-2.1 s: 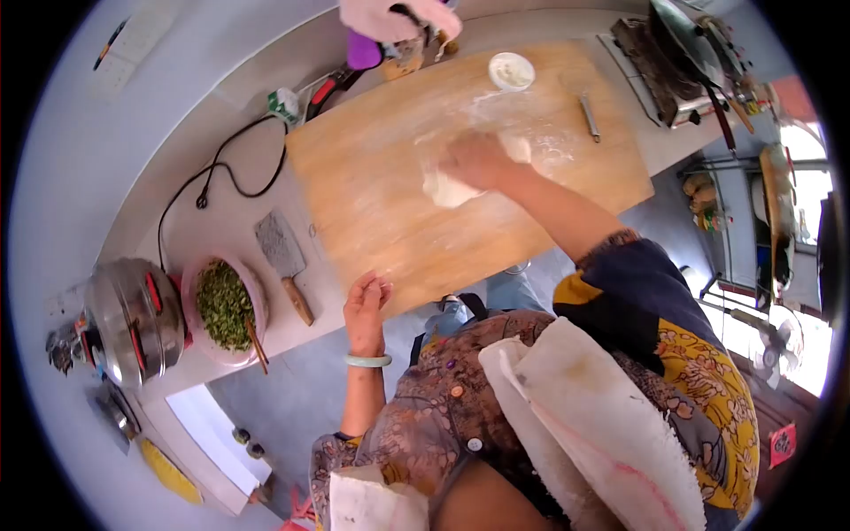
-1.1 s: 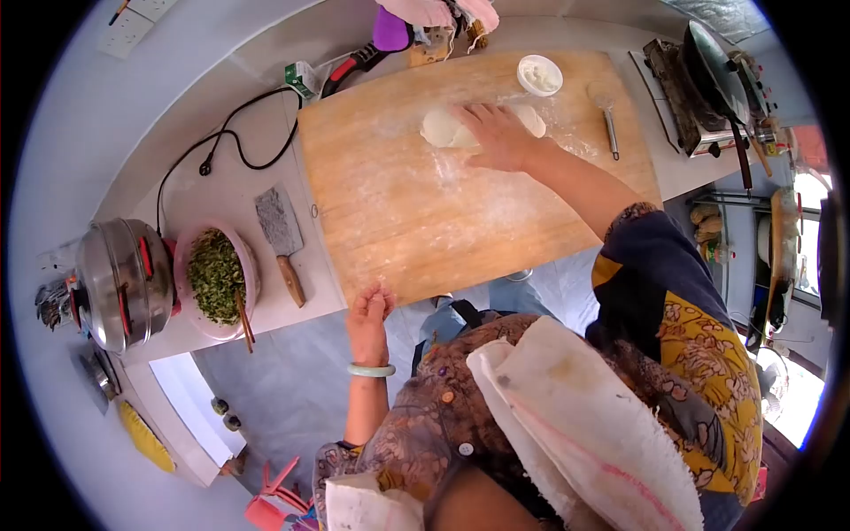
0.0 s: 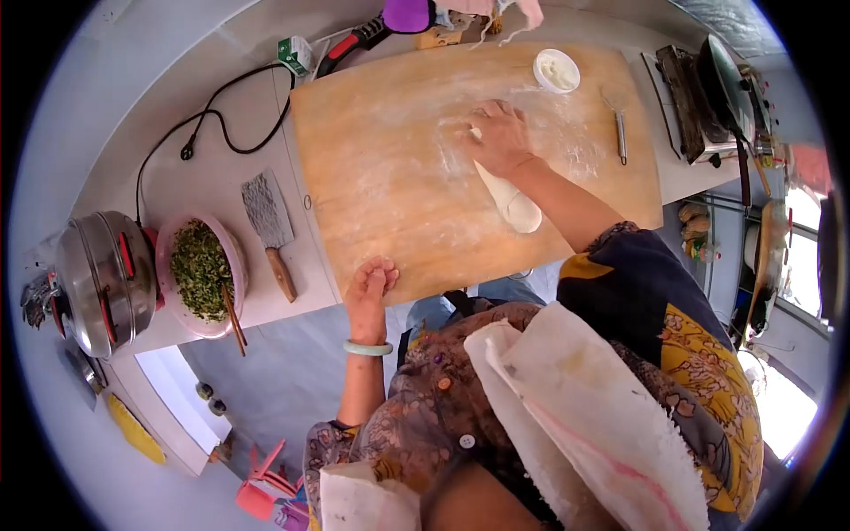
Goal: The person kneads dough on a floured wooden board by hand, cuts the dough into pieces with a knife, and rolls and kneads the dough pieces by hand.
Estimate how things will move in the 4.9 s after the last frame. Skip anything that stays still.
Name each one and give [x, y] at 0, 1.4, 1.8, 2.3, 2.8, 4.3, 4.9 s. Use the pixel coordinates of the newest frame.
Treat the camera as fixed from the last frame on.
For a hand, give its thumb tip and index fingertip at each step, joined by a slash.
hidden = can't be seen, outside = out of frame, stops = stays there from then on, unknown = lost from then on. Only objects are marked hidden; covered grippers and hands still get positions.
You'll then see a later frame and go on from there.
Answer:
lump of white dough: [505, 186] [535, 224] [516, 178] [531, 184] [542, 221] [520, 220] [528, 159]
left hand: [378, 270]/[381, 259] [452, 244]/[444, 205] [429, 247]/[425, 221] [431, 274]/[429, 250] [433, 270]/[429, 249] [414, 271]/[414, 257] [501, 232]/[501, 201]
right hand: [466, 134]/[470, 124] [520, 239]/[544, 206] [496, 146]/[511, 125] [506, 131]/[517, 134] [489, 232]/[500, 195] [478, 224]/[492, 188] [568, 136]/[562, 120]

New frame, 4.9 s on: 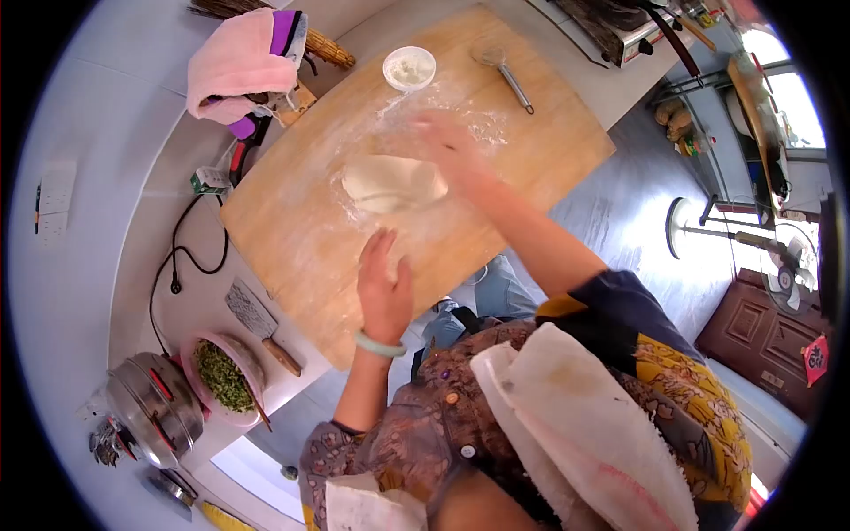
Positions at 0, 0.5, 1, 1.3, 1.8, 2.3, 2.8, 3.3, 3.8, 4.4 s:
lump of white dough: [393, 183] [381, 225] [378, 274] [378, 283] [376, 292] [376, 292] [375, 291] [378, 288] [451, 198] [433, 185]
left hand: [405, 261]/[391, 234] [449, 231]/[431, 200] [423, 317]/[411, 293] [397, 314]/[358, 300] [370, 303]/[338, 310] unknown
right hand: [418, 137]/[411, 123] [441, 147]/[454, 111] [396, 143]/[382, 113] [401, 155]/[388, 144] [410, 66]/[406, 60] [433, 152]/[412, 135] [392, 176]/[388, 146] [465, 226]/[436, 216] [445, 149]/[441, 145] [414, 140]/[413, 136]

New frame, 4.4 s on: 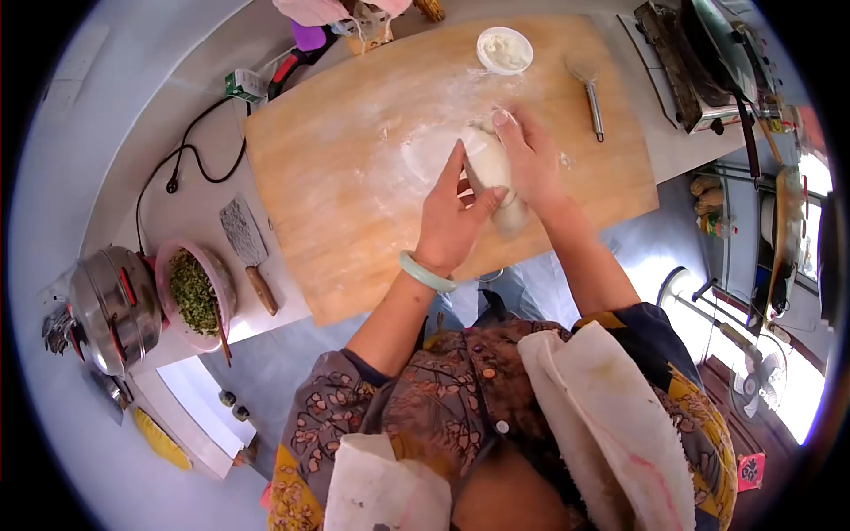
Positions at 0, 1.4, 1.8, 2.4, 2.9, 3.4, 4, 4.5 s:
lump of white dough: [493, 173] [478, 170] [486, 217] [474, 166] [479, 147] [464, 193] [484, 176] hidden
left hand: [500, 191]/[458, 149] [404, 254]/[392, 231] [406, 281]/[399, 259] [440, 274]/[431, 241] [417, 183]/[412, 131] [423, 252]/[425, 216] [501, 203]/[496, 166] [498, 100]/[478, 77]
right hand: [495, 122]/[491, 116] [442, 121]/[458, 114] [471, 226]/[470, 195] [448, 149]/[451, 127] [447, 99]/[454, 100] [471, 173]/[478, 163] [463, 211]/[453, 166] [454, 122]/[457, 90]

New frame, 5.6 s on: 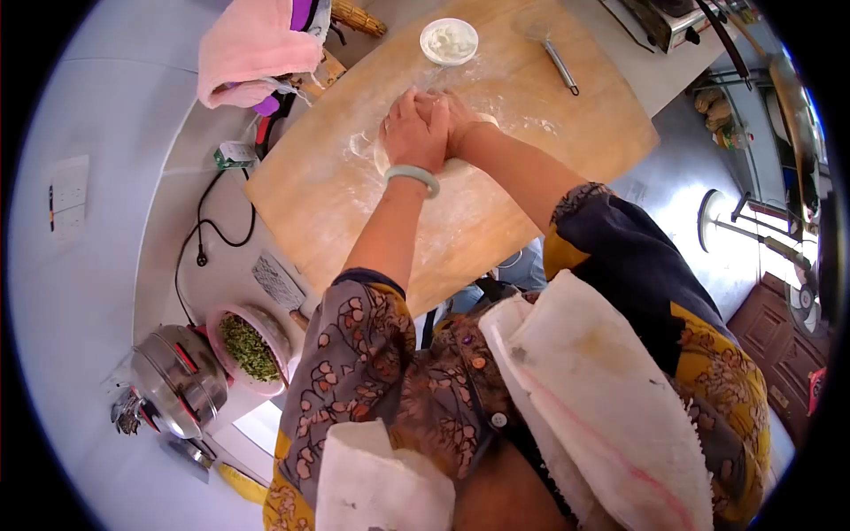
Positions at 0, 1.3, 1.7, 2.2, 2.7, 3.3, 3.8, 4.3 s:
lump of white dough: [432, 146] [443, 177] [455, 219] [432, 164] [438, 190] [432, 156] [452, 190] [432, 160]
left hand: [441, 104]/[416, 90] [443, 131]/[428, 136] [484, 245]/[453, 205] [378, 130]/[353, 121] [425, 221]/[397, 181] [369, 186]/[351, 173] [438, 201]/[410, 180] [383, 147]/[366, 140]
right hand: [414, 141]/[408, 118] [422, 163]/[418, 140] [456, 256]/[439, 221] [429, 155]/[415, 124] [477, 189]/[447, 156] [462, 113]/[460, 98] [469, 156]/[460, 147] [446, 101]/[440, 100]

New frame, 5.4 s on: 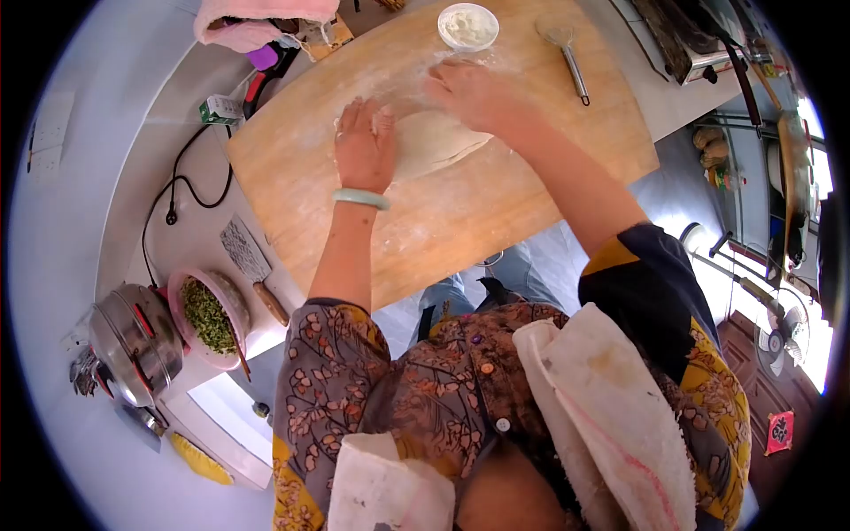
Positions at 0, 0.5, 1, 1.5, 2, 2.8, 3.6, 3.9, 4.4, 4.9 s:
lump of white dough: [432, 142] [443, 158] [476, 169] [444, 156] [422, 138] [387, 98] [452, 193] [461, 192] [412, 156] [448, 221]
left hand: [390, 116]/[376, 106] [435, 186]/[425, 149] [423, 190]/[412, 160] [392, 166]/[397, 142] [388, 162]/[364, 134] [353, 71]/[345, 69] [384, 137]/[370, 102] [357, 159]/[354, 137] [338, 201]/[341, 186] [424, 222]/[395, 189]
right hand: [425, 105]/[434, 93] [446, 168]/[443, 139] [453, 180]/[447, 153] [456, 145]/[448, 123] [459, 124]/[450, 98] [364, 58]/[377, 48] [472, 239]/[453, 205] [480, 242]/[459, 210] [387, 143]/[391, 113] [476, 195]/[475, 151]

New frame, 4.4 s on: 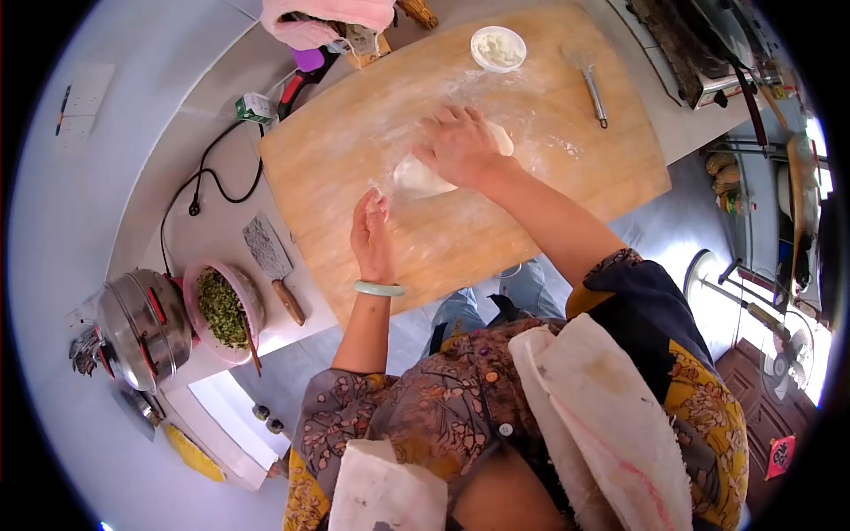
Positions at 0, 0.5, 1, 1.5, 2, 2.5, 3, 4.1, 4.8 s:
lump of white dough: [449, 162] [478, 224] [484, 195] [474, 166] [438, 179] [421, 192] [421, 192] [421, 192] [457, 170]
cleaver with wooden handle: [270, 256] [270, 256] [270, 256] [270, 256] [270, 256] [270, 256] [271, 254] [458, 128] [498, 121]
left hand: [370, 203]/[372, 190] [450, 230]/[423, 197] [431, 197]/[424, 184] [428, 189]/[405, 182] [418, 166]/[403, 170] [295, 284]/[281, 277] [293, 292]/[282, 295] [452, 247]/[444, 229] [446, 205]/[432, 206]
right hand: [420, 152]/[424, 125] [501, 206]/[502, 165] [495, 157]/[494, 132] [498, 167]/[493, 134] [476, 148]/[472, 122] [531, 182]/[527, 166] [525, 224]/[523, 210] [490, 177]/[494, 187] [543, 172]/[546, 166]

